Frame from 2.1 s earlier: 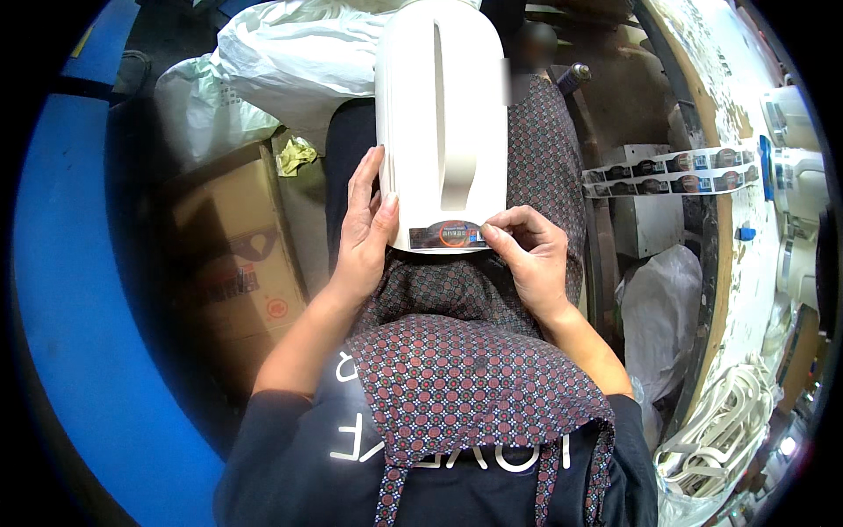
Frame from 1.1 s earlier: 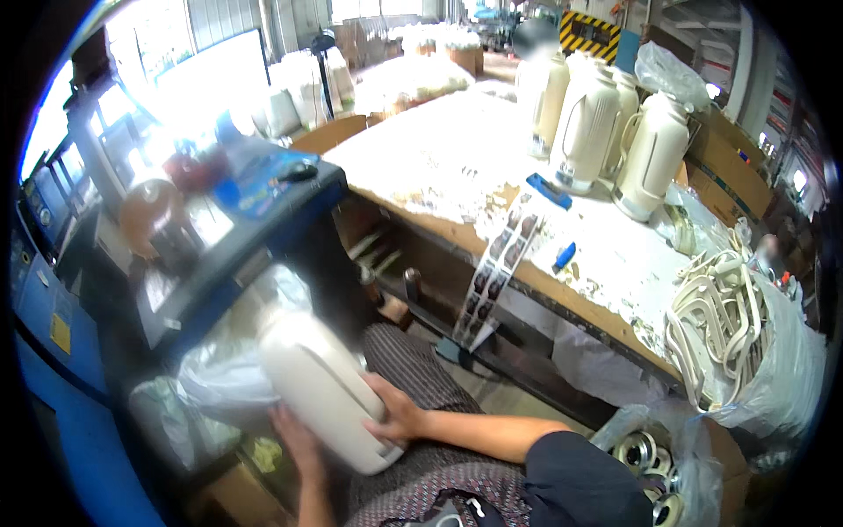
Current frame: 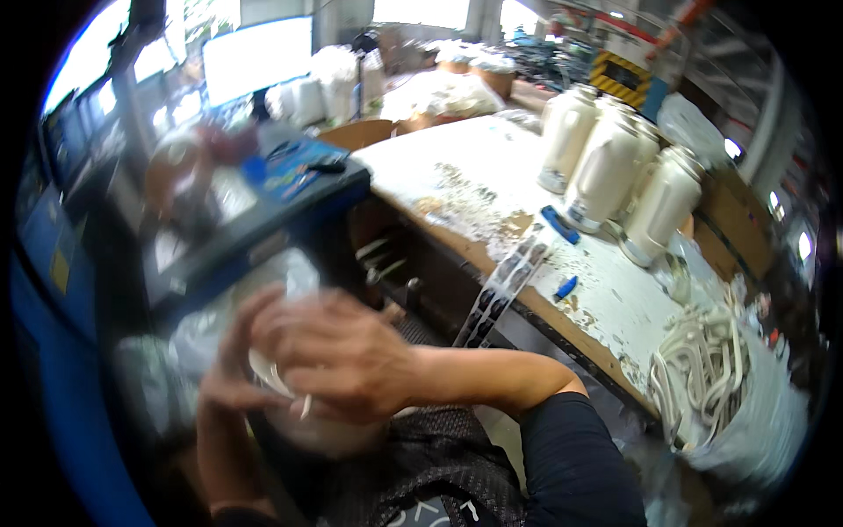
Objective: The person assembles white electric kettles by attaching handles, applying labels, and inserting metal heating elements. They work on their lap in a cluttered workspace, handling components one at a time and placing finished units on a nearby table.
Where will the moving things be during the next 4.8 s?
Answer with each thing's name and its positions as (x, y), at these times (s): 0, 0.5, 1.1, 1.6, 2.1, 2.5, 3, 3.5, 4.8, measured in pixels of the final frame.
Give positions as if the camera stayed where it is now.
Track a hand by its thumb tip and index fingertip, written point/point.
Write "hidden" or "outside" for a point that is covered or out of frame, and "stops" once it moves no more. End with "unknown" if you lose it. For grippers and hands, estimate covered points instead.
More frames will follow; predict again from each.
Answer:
white kettle shell: (323, 406) (328, 397) (310, 395) (327, 409) (312, 381) (315, 399) (312, 394) (301, 396) (378, 441)
translucent sealing ring: hidden hidden (272, 308) (351, 308) (456, 398) (434, 351) (345, 320) (283, 298) hidden
left hand: (294, 414)/(281, 293) (359, 404)/(330, 371) (356, 405)/(333, 405) (354, 414)/(331, 410) (295, 354)/(279, 357) (324, 410)/(297, 379) (335, 430)/(317, 408) (349, 434)/(338, 415) (408, 456)/(385, 435)
right hand: (304, 404)/(311, 383) (392, 149)/(390, 124) (278, 317)/(285, 312) (349, 321)/(357, 322) (459, 405)/(461, 398) (437, 359)/(431, 355) (333, 336)/(343, 317) (279, 315)/(278, 288) (428, 447)/(412, 444)

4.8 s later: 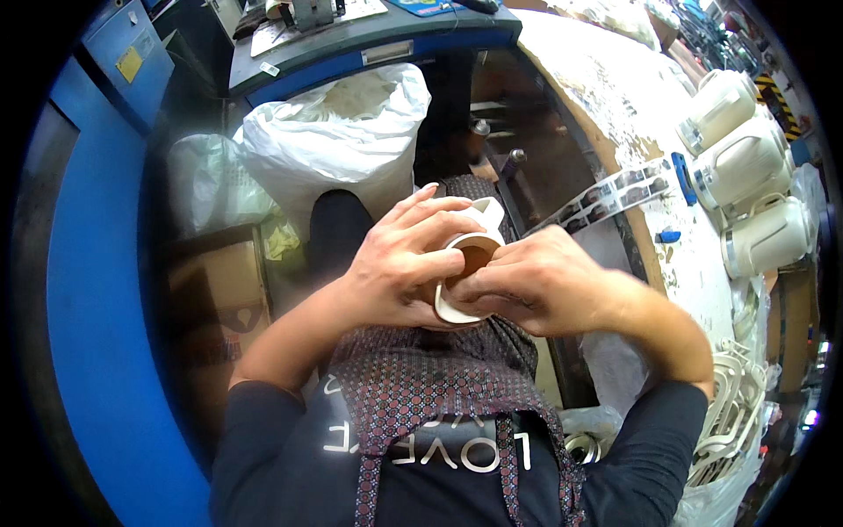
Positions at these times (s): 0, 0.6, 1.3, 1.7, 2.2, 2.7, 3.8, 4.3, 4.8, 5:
white kettle shell: (464, 261) (423, 214) (494, 211) (497, 213) (519, 204) outside outside stops
white kettle shell: outside outside outside outside outside outside (177, 166) (342, 224) (365, 217) (372, 209)
round kettle base with metal band: hidden hidden hidden hidden hidden hidden hidden hidden (594, 462) (580, 451)
left hand: (467, 306)/(459, 268) (331, 115)/(353, 129) (337, 140)/(338, 123) (386, 127)/(387, 125) (359, 114)/(372, 98) outside (209, 215)/(213, 203) (227, 188)/(217, 150) (288, 105)/(298, 108) (309, 94)/(312, 97)
right hand: (494, 306)/(480, 294) (516, 243)/(513, 213) (520, 276)/(528, 260) (518, 269)/(526, 257) (527, 253)/(533, 244) (521, 15)/(524, 10) (290, 41)/(290, 4) (434, 217)/(421, 193) (619, 426)/(622, 431) (571, 452)/(596, 460)

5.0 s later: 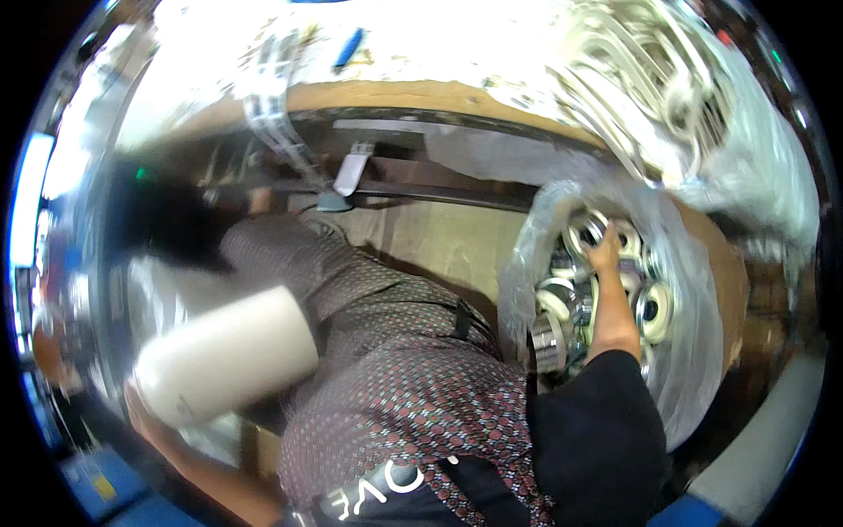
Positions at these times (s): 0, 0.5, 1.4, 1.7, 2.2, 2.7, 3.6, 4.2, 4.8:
white kettle shell: (227, 357) (222, 372) (208, 387) (199, 390) (168, 377) (140, 364) (213, 370) (191, 400) (253, 336)
round kettle base with metal band: (587, 233) (530, 214) (165, 342) (214, 294) (187, 306) hidden hidden hidden hidden
white U-shaped carry handle: hidden hidden hidden hidden hidden hidden outside (156, 276) (165, 319)
left hand: (128, 390)/(132, 379) (149, 430)/(154, 411) (213, 440)/(205, 416) (176, 480)/(157, 443) (154, 444)/(152, 427) (150, 472)/(106, 423) (217, 384)/(203, 398) (237, 434)/(184, 419) (195, 366)/(188, 335)
right hand: (583, 241)/(611, 219) (535, 216)/(557, 166) (227, 385)/(164, 337) (207, 259)/(222, 269) (204, 374)/(153, 298) (247, 284)/(254, 274) outside/(388, 22) (187, 292)/(189, 288) (168, 294)/(157, 272)

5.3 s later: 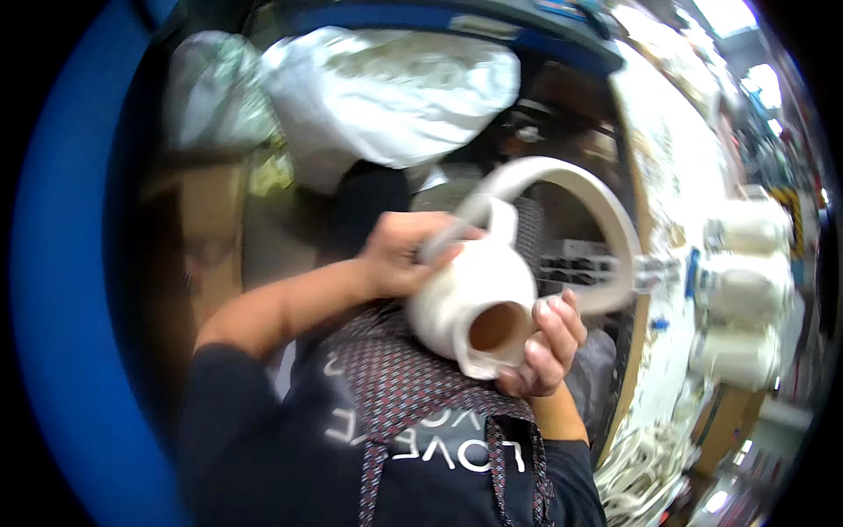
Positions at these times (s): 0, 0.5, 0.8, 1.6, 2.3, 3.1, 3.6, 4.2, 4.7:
white kettle shell: (474, 303) (632, 232) (728, 359) (745, 292) stops
white kettle shell: hidden hidden hidden hidden hidden hidden (201, 307) (518, 156) (447, 195)
dark sticker label: hidden hidden hidden hidden hidden hidden (460, 226) (495, 244) (516, 267)
round kettle base with metal band: hidden (457, 308) (666, 336) (710, 295) stops
white U-shaped carry handle: (573, 178) (501, 285) (691, 375) hidden hidden hidden hidden hidden hidden
left hand: (460, 252)/(467, 242) (432, 240)/(443, 232) (406, 224)/(409, 221) (391, 255)/(389, 249) (408, 261)/(409, 249) (216, 196)/(202, 176) (193, 263)/(183, 252) (416, 272)/(450, 246) (373, 273)/(399, 230)
right hand: (499, 382)/(526, 340) (679, 321)/(667, 304) (722, 386)/(719, 388) (675, 251)/(681, 252) (670, 251)/(672, 253) (549, 249)/(549, 238) (479, 241)/(483, 231) (536, 250)/(589, 236) (510, 291)/(532, 250)

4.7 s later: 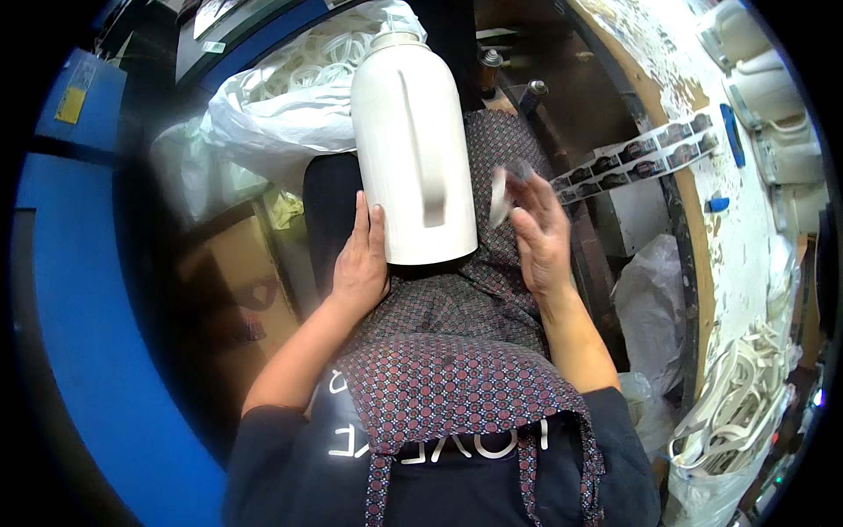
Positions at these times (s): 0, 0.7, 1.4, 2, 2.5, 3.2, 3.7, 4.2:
white kettle shell: (414, 152) (416, 156) (419, 160) (415, 155) (432, 294) (460, 216) (419, 206) (428, 201)
dark sticker label: (501, 194) (434, 258) (439, 251) (424, 266) hidden hidden hidden hidden
left hand: (379, 257)/(374, 206) (415, 261)/(409, 271) (422, 252)/(403, 264) (344, 179)/(308, 145) (332, 215)/(423, 12) (436, 222)/(423, 115) (439, 217)/(409, 209) (432, 209)/(408, 203)
right hand: (500, 224)/(515, 168) (458, 261)/(458, 254) (461, 255)/(464, 252) (410, 211)/(438, 152) (342, 214)/(370, 163) (495, 195)/(502, 166) (367, 42)/(362, 39) (360, 64)/(364, 61)

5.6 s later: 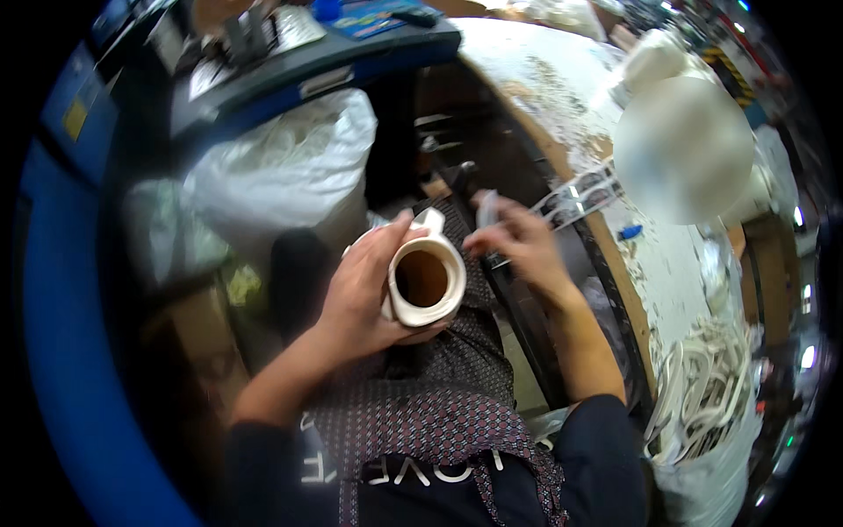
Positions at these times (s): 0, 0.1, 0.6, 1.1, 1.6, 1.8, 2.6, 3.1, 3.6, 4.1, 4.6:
white kettle shell: (230, 11) (230, 11) (230, 11) (230, 11) (233, 2) (165, 6) (139, 213) (328, 292) (295, 258) (318, 239) (311, 277)
white kettle shell: (419, 273) (407, 279) (399, 284) (337, 217) outside outside outside stops
translucent sealing ring: (486, 213) (482, 241) hidden hidden hidden hidden hidden hidden hidden hidden hidden
round kettle base with metal band: hidden hidden hidden hidden hidden hidden hidden hidden hidden (518, 462) (547, 333)
left hand: (438, 313)/(403, 219) (446, 314)/(384, 196) (442, 314)/(427, 239) (237, 139)/(263, 140) (207, 29)/(199, 25) (163, 44)/(181, 30) (217, 266)/(231, 244) (196, 233)/(217, 208) (211, 156)/(228, 142) (237, 134)/(252, 123) (194, 212)/(217, 201)
right hand: (482, 241)/(478, 214) (467, 267)/(457, 218) (450, 306)/(435, 301) (465, 255)/(450, 226) (459, 26)/(447, 26) outside (254, 63)/(257, 15) (416, 283)/(407, 258) (590, 378)/(590, 376) (521, 449)/(527, 458) (578, 306)/(569, 308)

